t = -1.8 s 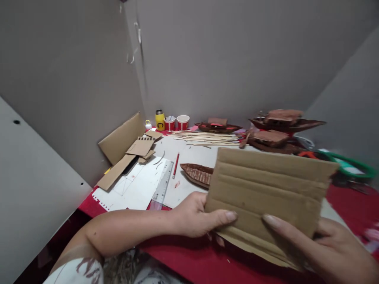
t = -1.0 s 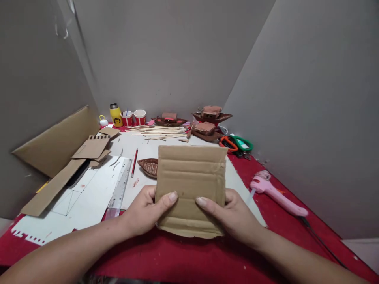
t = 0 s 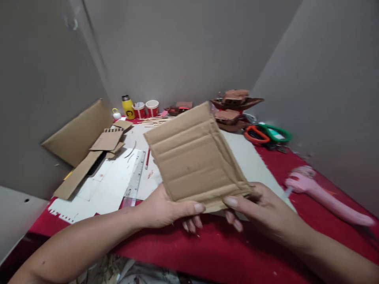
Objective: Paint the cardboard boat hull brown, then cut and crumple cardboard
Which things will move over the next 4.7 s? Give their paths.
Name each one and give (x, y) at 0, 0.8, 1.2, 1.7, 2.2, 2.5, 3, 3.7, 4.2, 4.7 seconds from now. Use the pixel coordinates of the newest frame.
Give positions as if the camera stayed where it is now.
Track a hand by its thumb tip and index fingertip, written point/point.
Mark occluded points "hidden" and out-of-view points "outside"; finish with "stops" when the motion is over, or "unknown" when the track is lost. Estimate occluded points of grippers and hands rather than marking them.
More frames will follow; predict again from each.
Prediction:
creased brown cardboard piece: (195, 160) (201, 167) (211, 159) (192, 186) (195, 173) (172, 152) (162, 144) (170, 149) (172, 153) (180, 162)
pink hot glue gun: (317, 191) (317, 191) (317, 191) (317, 191) (317, 191) (317, 191) (317, 191) (318, 178) (374, 182) outside
left hand: (209, 207)/(204, 214) (213, 216)/(199, 230) (201, 205)/(205, 194) (180, 170)/(176, 154) (196, 185)/(196, 172) (177, 164)/(174, 156) (169, 157)/(167, 150) (183, 170)/(176, 167) (189, 175)/(178, 170) (195, 188)/(185, 180)
right hand: (218, 202)/(221, 214) (227, 174)/(206, 186) (230, 168)/(209, 180) (218, 183)/(203, 193) (228, 174)/(210, 185) (238, 139)/(227, 152) unknown

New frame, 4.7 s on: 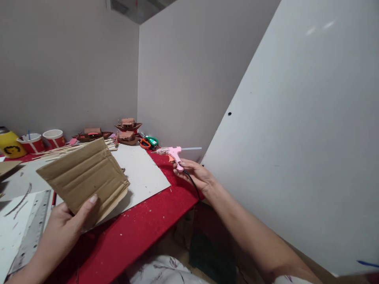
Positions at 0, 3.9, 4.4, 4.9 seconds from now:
creased brown cardboard piece: (88, 181) hidden (80, 189) (71, 188)
pink hot glue gun: (174, 155) (174, 165) stops
right hand: (178, 161)/(173, 160) (174, 160)/(172, 161) (138, 144)/(140, 141) (145, 143)/(147, 140)

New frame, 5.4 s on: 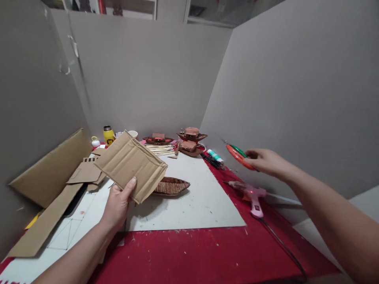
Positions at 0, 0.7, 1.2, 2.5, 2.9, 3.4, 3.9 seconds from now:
creased brown cardboard piece: (131, 166) (172, 193) (184, 190) (152, 154) (176, 182) (180, 169) (173, 177)
scissors with orange and green handles: (237, 154) (217, 171) (209, 175) (222, 173) (216, 179) (223, 180) (220, 190)
left hand: (137, 178)/(139, 174) (158, 189)/(164, 173) (161, 177)/(177, 167) (155, 170)/(157, 159) (161, 189)/(183, 180) (155, 175)/(162, 150) (181, 189)/(173, 175)
right hand: (234, 157)/(237, 158) (216, 170)/(206, 179) (202, 183)/(201, 179) (212, 173)/(208, 174) (215, 181)/(203, 182) (211, 181)/(207, 178) (202, 192)/(201, 189)

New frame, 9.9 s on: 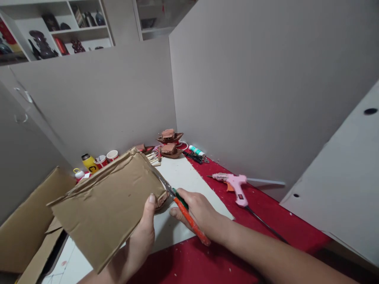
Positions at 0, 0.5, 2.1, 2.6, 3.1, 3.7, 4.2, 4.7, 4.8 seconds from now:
creased brown cardboard piece: (110, 205) (123, 190) hidden hidden hidden (85, 268) (143, 203) (147, 214) (147, 217)
scissors with orange and green handles: (177, 200) (183, 189) outside outside outside (142, 237) (182, 200) (180, 190) (171, 194)
left hand: (151, 195)/(146, 182) (163, 182)/(162, 181) unknown
right hand: (165, 210)/(178, 208) (172, 196)/(185, 199) unknown

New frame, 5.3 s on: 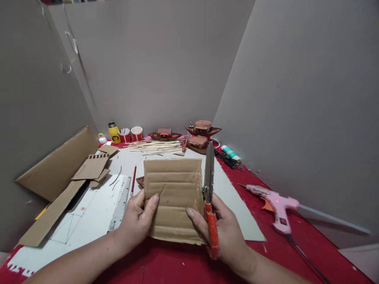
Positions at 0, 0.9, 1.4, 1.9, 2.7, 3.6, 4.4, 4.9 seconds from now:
creased brown cardboard piece: (174, 200) (147, 149) (169, 172) (152, 151) (145, 157) (134, 167) (129, 188) (140, 141)
scissors with orange and green handles: (208, 204) (207, 179) (210, 201) stops
left hand: (158, 194)/(164, 192) (136, 153)/(138, 148) (159, 164)/(170, 164) (146, 146)/(148, 153) (133, 140)/(134, 152) (131, 143)/(135, 151) (134, 157)/(140, 164) (106, 134)/(112, 127)
right hand: (185, 211)/(187, 191) (206, 172)/(208, 169) (172, 163)/(162, 152) (150, 146)/(149, 141) (138, 139)/(139, 138) (138, 136)/(142, 147) (138, 151)/(133, 159) (162, 114)/(161, 124)

